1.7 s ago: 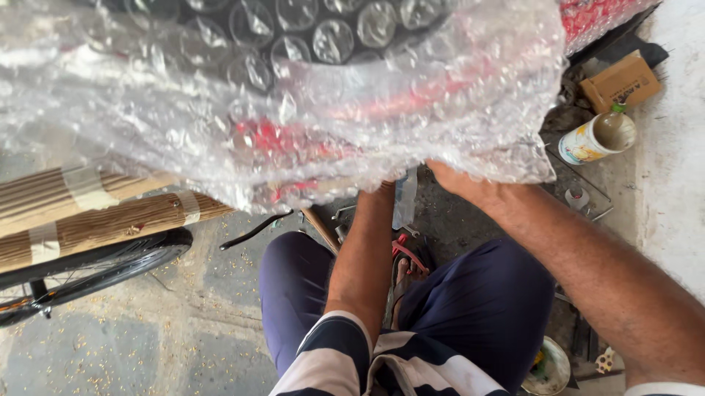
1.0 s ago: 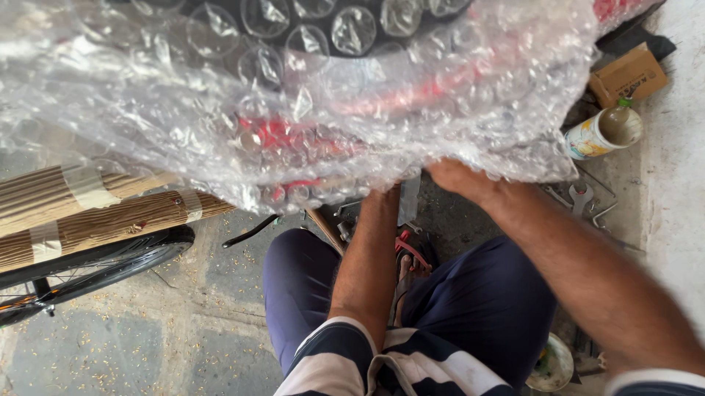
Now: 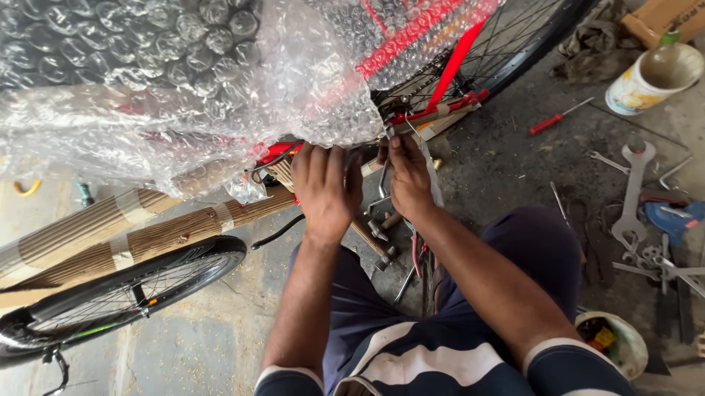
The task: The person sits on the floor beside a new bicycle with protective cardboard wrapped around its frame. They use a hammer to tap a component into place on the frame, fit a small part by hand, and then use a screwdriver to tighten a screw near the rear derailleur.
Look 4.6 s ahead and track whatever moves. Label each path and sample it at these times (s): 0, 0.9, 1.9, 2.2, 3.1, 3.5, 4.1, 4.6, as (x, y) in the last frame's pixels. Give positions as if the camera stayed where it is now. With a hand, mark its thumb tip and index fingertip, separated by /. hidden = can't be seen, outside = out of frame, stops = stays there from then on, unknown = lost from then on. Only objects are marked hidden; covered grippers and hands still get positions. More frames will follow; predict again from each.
bent metal socket wrench: (383, 176) (381, 164) (395, 157) (423, 152) (406, 162) (394, 161) (394, 167) (394, 171)
left hand: (356, 158)/(343, 148) (353, 152)/(354, 138) (361, 139)/(353, 125) (362, 137)/(354, 120) (392, 109)/(398, 96) (399, 93)/(407, 76) (396, 97)/(401, 80) (399, 107)/(403, 93)
right hand: (395, 136)/(385, 141) (390, 130)/(385, 123) (389, 143)/(401, 135) (416, 142)/(416, 149) (408, 141)/(402, 152) (398, 125)/(389, 132) (397, 128)/(391, 122) (415, 131)/(406, 139)

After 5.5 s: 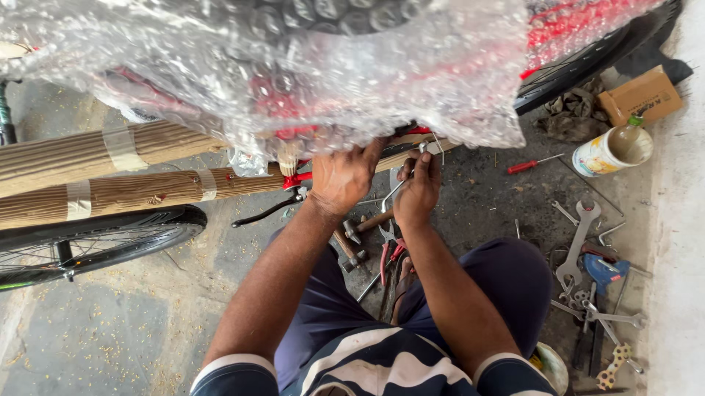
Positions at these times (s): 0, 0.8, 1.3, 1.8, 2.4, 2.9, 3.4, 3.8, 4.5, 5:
red-handled screwdriver: (533, 163) (533, 163) (533, 163) (533, 163) (533, 163) (533, 163) (533, 163) (533, 163) (486, 199) (472, 176)
bent metal socket wrench: (399, 184) (397, 163) (397, 154) (379, 179) (359, 206) (350, 233) (354, 232) (362, 253) stops
left hand: (370, 154)/(384, 125) (382, 160)/(393, 137) (382, 152)/(394, 132) (384, 150)/(389, 133) (382, 156)/(373, 144) (374, 137)/(372, 117) (385, 130)/(375, 109) (372, 141)/(355, 123) (366, 148)/(353, 129) (392, 133)/(383, 113)
right hand: (428, 151)/(413, 154) (415, 145)/(405, 141) (418, 141)/(404, 137) (414, 138)/(398, 145) (376, 169)/(362, 175) (364, 241)/(365, 240) (377, 248)/(384, 232) (474, 179)/(497, 173) (482, 195)/(484, 196) (473, 191)/(482, 179)

